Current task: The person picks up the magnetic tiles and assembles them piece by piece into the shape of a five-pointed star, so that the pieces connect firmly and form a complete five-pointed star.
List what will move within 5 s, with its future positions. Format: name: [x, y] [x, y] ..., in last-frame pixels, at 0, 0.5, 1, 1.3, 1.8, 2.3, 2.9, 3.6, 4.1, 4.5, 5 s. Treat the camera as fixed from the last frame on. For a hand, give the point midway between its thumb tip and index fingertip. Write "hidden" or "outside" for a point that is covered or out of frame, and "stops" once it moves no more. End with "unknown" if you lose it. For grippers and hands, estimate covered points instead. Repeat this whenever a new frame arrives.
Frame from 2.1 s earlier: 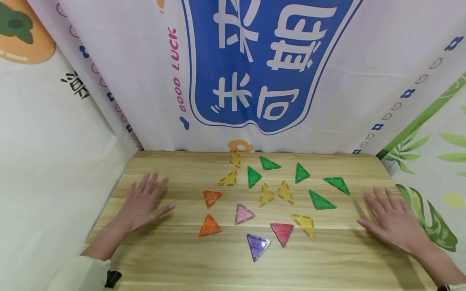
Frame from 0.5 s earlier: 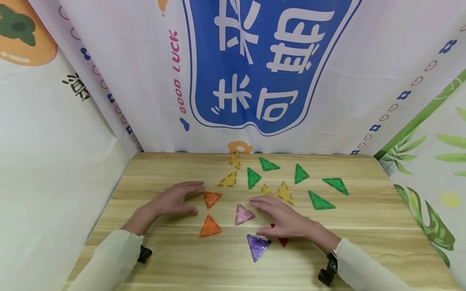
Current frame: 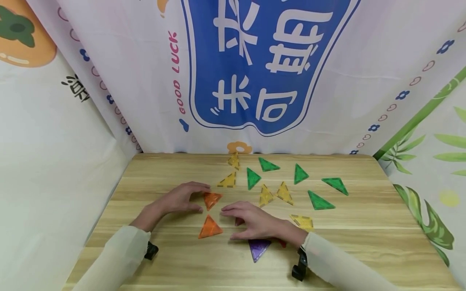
orange triangle tile: [210, 229] [209, 229] [213, 228] [213, 229] [215, 219] [216, 209] [217, 210] [218, 211] [219, 212] stops
left hand: [201, 200] [203, 202] [203, 203] [203, 204] [202, 202] [202, 205] [206, 208] stops
right hand: [219, 225] [209, 232] [211, 232] [211, 229] [212, 218] [213, 211] [227, 213] [235, 214] [233, 212] [227, 213] [227, 217]

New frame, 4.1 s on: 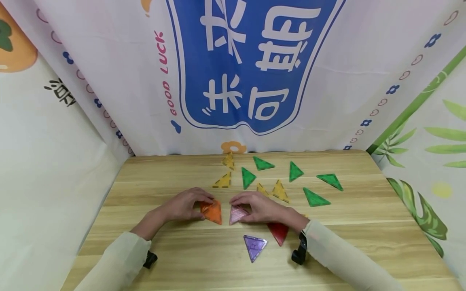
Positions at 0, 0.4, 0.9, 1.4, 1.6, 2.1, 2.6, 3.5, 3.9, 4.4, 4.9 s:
orange triangle tile: [206, 208] [208, 208] [210, 207] [215, 207] stops
pink triangle tile: [237, 214] [229, 215] [228, 217] [219, 227] [219, 228] [216, 229] stops
purple triangle tile: [254, 246] [254, 246] [254, 246] [254, 246] [254, 246] [254, 247] [251, 245] [238, 213] [234, 208] [229, 207] [230, 206]
left hand: [204, 210] [206, 210] [204, 211] [208, 216] [208, 217] stops
right hand: [229, 213] [222, 214] [223, 218] [221, 231] [228, 233] [242, 248] [240, 244] [228, 213] [224, 207] [221, 207] [238, 211]

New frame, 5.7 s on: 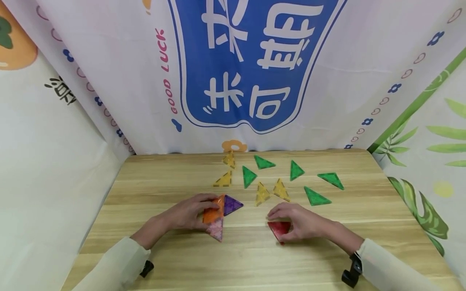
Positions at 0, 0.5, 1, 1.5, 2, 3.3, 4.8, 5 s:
orange triangle tile: [219, 205] [219, 205] [219, 205] [219, 205] [219, 205] [215, 205] [164, 204] [161, 203]
orange triangle tile: [210, 217] [210, 217] [210, 217] [209, 217] [209, 217] [207, 216] [154, 215] [151, 214]
pink triangle tile: [216, 230] [216, 230] [216, 230] [216, 231] [216, 230] [212, 230] [157, 228] [154, 228]
purple triangle tile: [231, 205] [231, 205] [231, 205] [231, 205] [231, 205] [226, 204] [174, 203] [172, 203]
red triangle tile: [279, 230] [279, 232] [276, 233] [255, 229] [241, 230] [225, 229] [170, 226] [167, 226]
left hand: [209, 219] [209, 219] [209, 219] [209, 219] [210, 219] [205, 218] [154, 216] [151, 215]
right hand: [265, 230] [271, 236] [267, 235] [246, 231] [231, 232] [224, 219] [169, 216] [167, 216]

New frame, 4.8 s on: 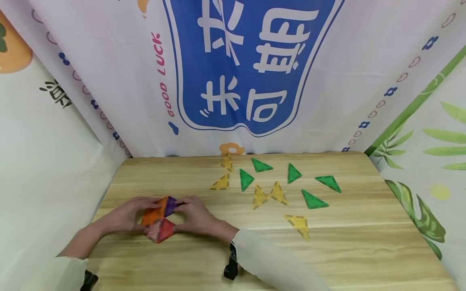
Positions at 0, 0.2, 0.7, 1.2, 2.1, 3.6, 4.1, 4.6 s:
left hand: [150, 219] [148, 219] [154, 211] [173, 206] [201, 192] [219, 183] [219, 186] [210, 189]
right hand: [166, 220] [163, 219] [172, 218] [213, 221] [280, 227] [293, 230] [292, 230] [287, 230]

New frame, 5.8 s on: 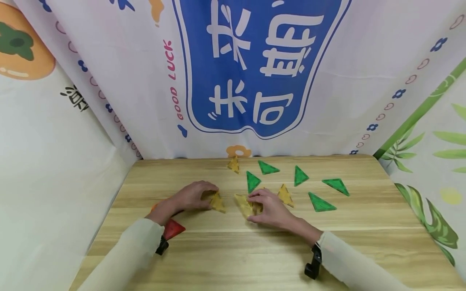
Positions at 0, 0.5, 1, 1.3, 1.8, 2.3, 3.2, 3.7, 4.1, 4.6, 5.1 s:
yellow triangle tile: [245, 205] [233, 201] [227, 202] [223, 200] [221, 198] stops
yellow triangle tile: [266, 198] [266, 198] [266, 198] [266, 198] [266, 198] [266, 198] [265, 199] [266, 201] [264, 209] [264, 217] [268, 219]
left hand: [209, 198] [209, 198] [210, 198] [207, 196] [210, 194] [233, 198] [259, 200] [261, 202] [261, 210] [255, 216] [257, 219]
right hand: [240, 209] [227, 207] [221, 207] [219, 205] [225, 206] [263, 206] [310, 207] [312, 208] [312, 207] [316, 209] [318, 209]

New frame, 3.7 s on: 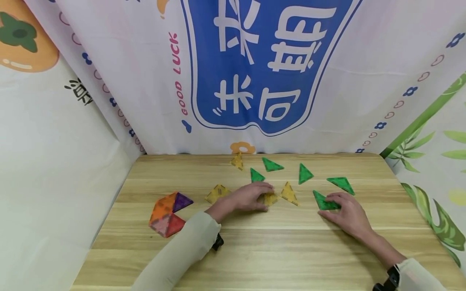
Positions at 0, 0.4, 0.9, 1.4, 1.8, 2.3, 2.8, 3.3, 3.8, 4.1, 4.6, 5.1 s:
yellow triangle tile: [270, 199] [269, 207] [268, 215] [272, 218] [273, 218] [276, 216] [289, 221] [296, 224] [297, 226] [298, 227] [299, 230] [299, 231]
green triangle tile: [325, 203] [325, 202] [325, 204] [328, 204] [328, 205] [324, 214] [315, 233] [308, 241] [305, 241] stops
left hand: [265, 200] [265, 208] [259, 214] [261, 217] [265, 216] [267, 216] [279, 219] [286, 224] [287, 227] [287, 227] [288, 230] [289, 232]
right hand: [316, 207] [316, 206] [321, 208] [323, 207] [324, 207] [322, 216] [313, 235] [306, 243] [304, 244] stops

